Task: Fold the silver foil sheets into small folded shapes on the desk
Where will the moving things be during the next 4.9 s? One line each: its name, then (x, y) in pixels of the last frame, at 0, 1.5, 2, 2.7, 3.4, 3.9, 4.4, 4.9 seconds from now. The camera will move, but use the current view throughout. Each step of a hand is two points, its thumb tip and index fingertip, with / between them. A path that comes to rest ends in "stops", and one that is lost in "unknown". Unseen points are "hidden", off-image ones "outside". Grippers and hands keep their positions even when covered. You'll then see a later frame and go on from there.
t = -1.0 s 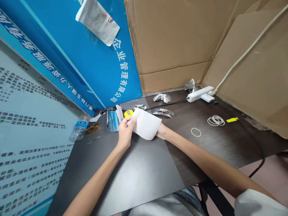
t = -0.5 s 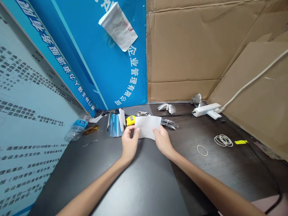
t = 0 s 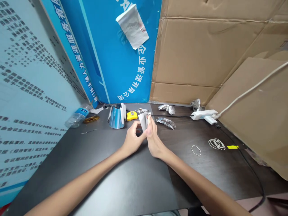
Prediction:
silver foil sheet with white backing: (144, 121) (147, 135) (146, 135) (145, 131) (145, 131) (146, 129) (143, 128) (146, 138)
left hand: (148, 130)/(147, 125) (145, 124)/(144, 124) (145, 124)/(145, 124) (142, 119)/(141, 120) (141, 118)/(139, 120) (140, 116)/(139, 119) (136, 116)/(135, 118) (138, 129)/(144, 131)
right hand: (146, 130)/(149, 115) (144, 126)/(146, 126) (144, 126)/(146, 126) (151, 118)/(151, 118) (153, 117)/(152, 116) (151, 117)/(152, 120) (148, 120)/(148, 123) (150, 131)/(149, 133)

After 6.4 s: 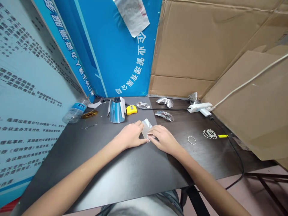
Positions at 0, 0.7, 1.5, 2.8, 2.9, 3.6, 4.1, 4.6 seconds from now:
left hand: (148, 140)/(142, 133) (150, 139)/(150, 127) (152, 134)/(149, 129) (158, 134)/(150, 123) (158, 134)/(150, 123) (158, 134)/(150, 120) (158, 136)/(148, 117) (154, 139)/(149, 117)
right hand: (150, 136)/(148, 136) (151, 136)/(149, 136) (161, 142)/(156, 140) (164, 137)/(158, 134) (163, 136)/(156, 133) (154, 124)/(149, 123) (150, 122)/(151, 123) (149, 122)/(150, 120)

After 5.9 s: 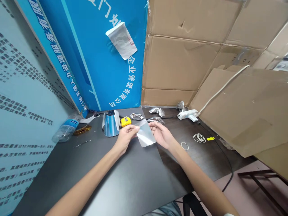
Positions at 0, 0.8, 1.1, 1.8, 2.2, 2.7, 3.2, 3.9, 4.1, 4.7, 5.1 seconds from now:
silver foil sheet with white backing: (145, 133) (140, 131) (144, 132) (147, 139) (148, 139) (145, 141) (146, 143) (144, 141) (143, 139) (142, 136) (142, 136)
left hand: (140, 128)/(139, 129) (137, 127)/(138, 129) (140, 127)/(141, 125) (146, 132)/(145, 131) (145, 132)/(145, 132) (145, 131)/(144, 132) (144, 131)/(143, 133) (142, 129)/(141, 131) (141, 128)/(140, 129) (139, 126)/(138, 128) (138, 125)/(137, 126)
right hand: (153, 123)/(148, 126) (141, 133)/(139, 128) (142, 132)/(141, 131) (146, 129)/(146, 128) (146, 130)/(147, 129) (147, 129)/(147, 128) (147, 129)/(149, 129) (146, 131)/(146, 131) (146, 131)/(145, 132) (144, 132)/(144, 134) (144, 133)/(144, 134)

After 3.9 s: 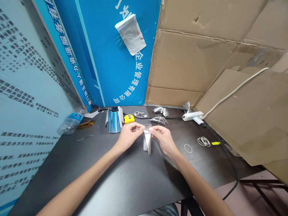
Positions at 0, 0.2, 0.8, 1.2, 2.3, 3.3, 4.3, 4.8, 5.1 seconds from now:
silver foil sheet with white backing: (147, 140) (146, 138) (146, 135) (146, 135) (144, 131) (145, 130) (152, 136) (149, 135) (148, 135)
left hand: (146, 128)/(145, 130) (145, 126)/(143, 128) (143, 124)/(142, 126) (142, 123)/(141, 125) (138, 121)/(137, 123) (144, 129)/(146, 130) (149, 138)/(148, 133) (147, 133)/(144, 128) (144, 132)/(144, 127)
right hand: (150, 129)/(150, 130) (150, 130)/(149, 131) (148, 131)/(147, 133) (148, 132)/(147, 133) (146, 133)/(146, 132) (153, 128)/(152, 127) (149, 129)/(148, 130) (146, 135)/(146, 128) (149, 133)/(148, 124)

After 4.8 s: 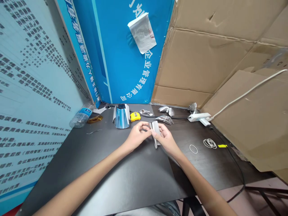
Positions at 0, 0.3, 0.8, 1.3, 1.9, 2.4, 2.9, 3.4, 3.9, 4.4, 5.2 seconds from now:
silver foil sheet with white backing: (155, 133) (154, 133) (153, 133) (157, 122) (153, 130) (152, 133) (153, 136) (152, 136) (153, 139) stops
left hand: (154, 131)/(150, 126) (151, 130)/(150, 125) (149, 125)/(148, 125) (153, 128)/(147, 128) (157, 131)/(154, 124) (155, 127)/(152, 127) (154, 127)/(152, 121) (156, 128)/(153, 123) stops
right hand: (153, 132)/(152, 125) (155, 130)/(155, 122) (161, 127)/(158, 119) (160, 127)/(157, 124) (154, 131)/(154, 129) (155, 131)/(155, 125) (156, 130)/(156, 126) (156, 131)/(157, 127) (157, 128)/(156, 129) stops

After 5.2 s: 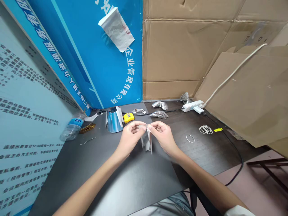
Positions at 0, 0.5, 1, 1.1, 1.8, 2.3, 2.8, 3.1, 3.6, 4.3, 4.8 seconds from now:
silver foil sheet with white backing: (147, 138) (144, 138) (143, 138) (143, 137) (143, 136) (143, 137) (141, 134) (138, 132) (139, 132) (140, 129) (147, 123)
left hand: (147, 127)/(145, 125) (144, 125)/(143, 125) (143, 124)/(142, 124) (143, 124)/(142, 124) (142, 123)/(140, 123) (141, 123)/(140, 123) (138, 121)/(137, 122) (135, 120)/(134, 121) (134, 121)/(134, 122) (137, 124)/(139, 128) (147, 131)/(148, 127)
right hand: (148, 126)/(148, 128) (147, 127)/(146, 129) (145, 129)/(145, 131) (145, 129)/(145, 131) (145, 130)/(144, 134) (144, 130)/(147, 134) (143, 132)/(143, 133) (142, 132)/(141, 131) (144, 132)/(142, 130) (150, 129)/(148, 126) (150, 126)/(148, 125)

